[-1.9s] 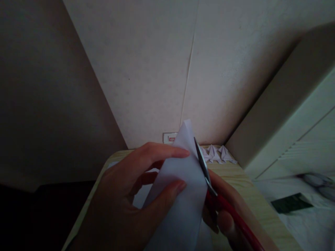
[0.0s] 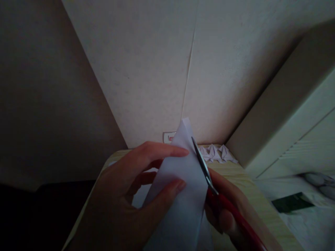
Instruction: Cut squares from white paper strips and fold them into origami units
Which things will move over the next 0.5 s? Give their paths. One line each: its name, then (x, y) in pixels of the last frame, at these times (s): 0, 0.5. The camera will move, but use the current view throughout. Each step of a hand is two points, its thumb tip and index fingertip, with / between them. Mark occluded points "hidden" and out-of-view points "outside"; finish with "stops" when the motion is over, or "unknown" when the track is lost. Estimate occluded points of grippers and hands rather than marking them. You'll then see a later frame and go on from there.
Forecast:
right hand: (217, 218)/(206, 209) (223, 225)/(203, 210)

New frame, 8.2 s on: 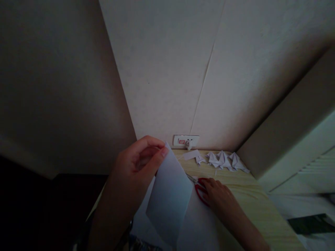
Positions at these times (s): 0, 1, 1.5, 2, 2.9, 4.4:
white folded paper sheet: (170, 195) (184, 162) (182, 174) (195, 149) (194, 176) (178, 171)
red-handled scissors: (200, 187) (213, 187) stops
left hand: (170, 149)/(169, 153) (172, 148)/(171, 148) (180, 149)/(169, 137) (184, 151)/(174, 136) (196, 152)/(189, 145) (175, 142)/(181, 152)
right hand: (201, 189)/(198, 184) (191, 146)/(191, 149) (191, 154)/(189, 141) (206, 141)/(210, 147) (203, 146)/(194, 145) (184, 159)/(169, 135)

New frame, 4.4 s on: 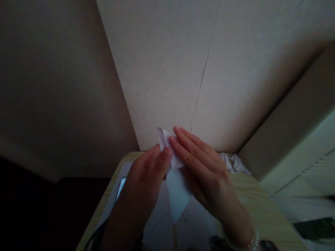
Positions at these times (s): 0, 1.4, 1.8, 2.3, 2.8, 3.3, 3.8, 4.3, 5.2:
white folded paper sheet: (176, 176) (201, 166) (199, 166) (196, 161) (197, 161) (199, 161) (197, 163) (212, 186) (207, 195)
left hand: (173, 148)/(179, 156) (190, 165)/(190, 167) (190, 165)/(190, 167) (185, 156)/(184, 163) (181, 156)/(184, 163) (184, 155)/(185, 158) (186, 159)/(185, 162) (198, 175)/(201, 183) (195, 177)/(195, 191)
right hand: (182, 163)/(167, 141) (199, 158)/(219, 163) (199, 155)/(217, 163) (202, 158)/(211, 164) (211, 152)/(217, 169) (210, 154)/(220, 164) (204, 161)/(210, 162) (213, 150)/(220, 161) (217, 145)/(219, 157)

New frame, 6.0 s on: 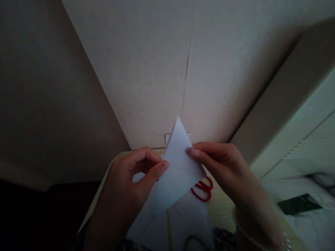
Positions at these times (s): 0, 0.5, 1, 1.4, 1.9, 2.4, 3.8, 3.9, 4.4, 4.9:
white folded paper sheet: (178, 169) (173, 162) (183, 171) (182, 159) (167, 132) (144, 120) (172, 169) (173, 172) (174, 183) (154, 201)
red-handled scissors: (200, 188) (200, 188) (200, 188) (200, 188) (200, 188) (200, 188) (200, 188) (200, 188) (200, 188) (195, 184)
left hand: (166, 161)/(163, 175) (160, 159)/(157, 172) (170, 165)/(166, 180) (165, 158)/(168, 164) (149, 145)/(145, 139) (138, 144)/(127, 147) (175, 163)/(176, 165) (174, 162)/(175, 170) (175, 166)/(178, 169) (159, 154)/(156, 152)
right hand: (181, 153)/(183, 167) (182, 155)/(192, 168) (186, 149)/(198, 157) (192, 151)/(196, 159) (185, 159)/(180, 164) (163, 163)/(168, 170) (182, 156)/(183, 165) (184, 153)/(186, 161) (180, 156)/(186, 163) (197, 176)/(194, 175)

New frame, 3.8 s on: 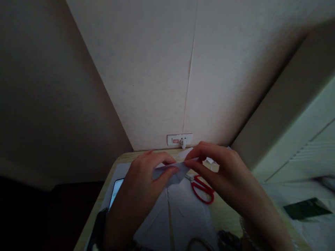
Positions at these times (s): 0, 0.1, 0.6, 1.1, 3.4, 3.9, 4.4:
white folded paper sheet: (175, 171) (176, 174) (178, 185) (158, 204) (161, 202) stops
left hand: (178, 165)/(179, 167) (177, 164)/(178, 172) (178, 168)/(182, 172) (163, 156)/(160, 154) (159, 153)/(157, 167) (161, 152)/(158, 167) (161, 152)/(159, 168)
right hand: (185, 159)/(187, 167) (187, 155)/(189, 164) (184, 159)/(189, 166) (200, 178)/(197, 177) unknown

